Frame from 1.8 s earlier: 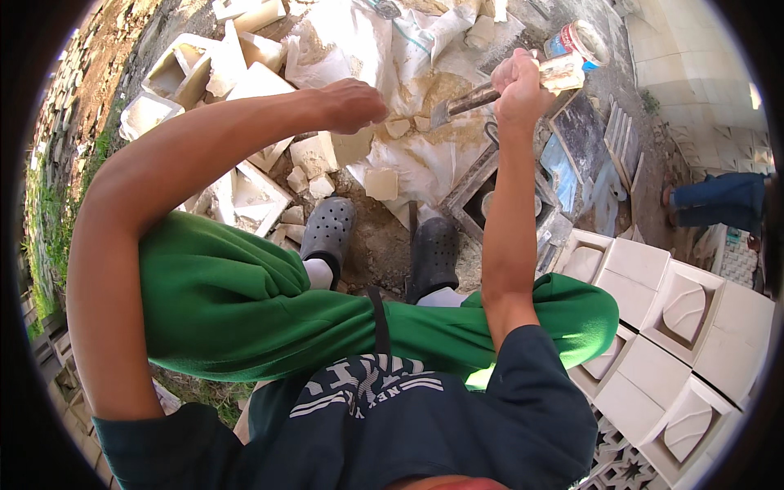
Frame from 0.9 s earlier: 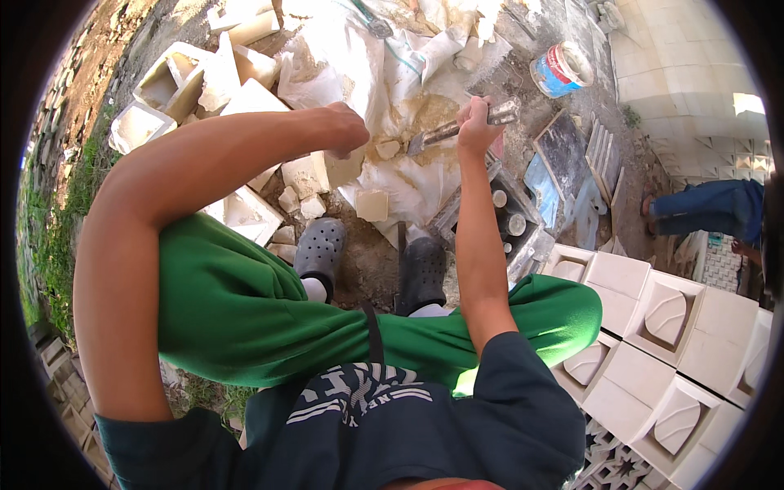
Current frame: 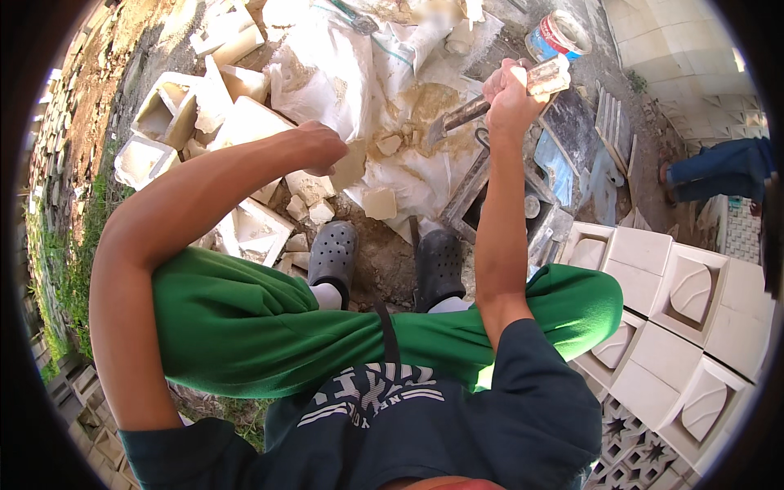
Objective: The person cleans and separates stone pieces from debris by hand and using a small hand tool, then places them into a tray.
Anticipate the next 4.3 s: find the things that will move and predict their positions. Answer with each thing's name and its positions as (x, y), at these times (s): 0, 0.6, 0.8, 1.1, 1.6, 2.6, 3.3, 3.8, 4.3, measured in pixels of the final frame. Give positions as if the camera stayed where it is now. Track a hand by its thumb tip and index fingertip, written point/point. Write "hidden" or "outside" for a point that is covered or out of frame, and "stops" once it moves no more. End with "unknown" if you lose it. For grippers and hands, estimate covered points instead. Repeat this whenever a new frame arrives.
metal chisel-like hand tool: (492, 103) (500, 102) (469, 115) (491, 107) (469, 115) (465, 115) (447, 108) (451, 99) (455, 104)
left hand: (329, 172)/(335, 157) (327, 172)/(332, 156) (332, 169)/(335, 153) (334, 170)/(335, 156) (336, 171)/(338, 156) (340, 168)/(340, 153) stops
right hand: (504, 65)/(507, 72) (508, 66)/(512, 71) (483, 81)/(488, 91) (503, 72)/(511, 79) (479, 84)/(483, 91) (472, 83)/(474, 88) (448, 82)/(447, 91) (453, 71)/(458, 78) (459, 73)/(461, 81)

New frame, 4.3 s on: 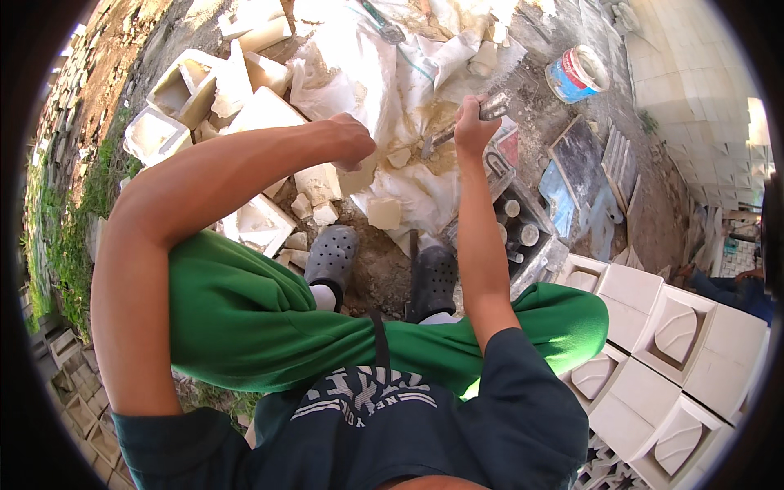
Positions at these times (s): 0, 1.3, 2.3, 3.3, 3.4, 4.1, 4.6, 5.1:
metal chisel-like hand tool: (464, 125) (466, 131) (497, 141) (477, 130) (457, 135) (452, 124) (472, 120) (485, 116)
left hand: (349, 173)/(348, 158) (352, 176)/(359, 159) (348, 173)/(349, 158) (339, 175)/(338, 160) (341, 175)/(342, 159) (334, 179)/(341, 163) stops
right hand: (472, 95)/(473, 103) (478, 102)/(475, 111) (487, 123)/(487, 131) (483, 100)/(490, 116) (468, 103)/(474, 117) (445, 100)/(448, 115) (465, 92)/(465, 107) (478, 82)/(475, 94)

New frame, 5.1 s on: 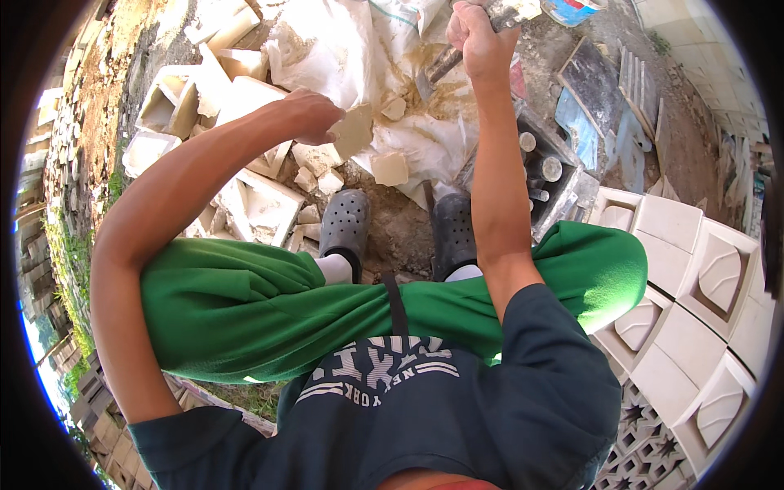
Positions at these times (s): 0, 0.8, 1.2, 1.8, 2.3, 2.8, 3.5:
metal chisel-like hand tool: (472, 43) (485, 58) (466, 57) (452, 67) (449, 66) (458, 53) (457, 64)
left hand: (329, 138)/(335, 120) (337, 140)/(336, 126) (342, 133)/(340, 119) (337, 141)/(335, 127) (341, 135)/(341, 123) (344, 131)/(341, 121) (347, 131)/(345, 120)
right hand: (454, 8)/(454, 21) (482, 24)/(489, 39) (475, 25)/(485, 37) (452, 36)/(464, 50) (449, 38)/(454, 50) (461, 23)/(470, 34) (463, 34)/(469, 43)

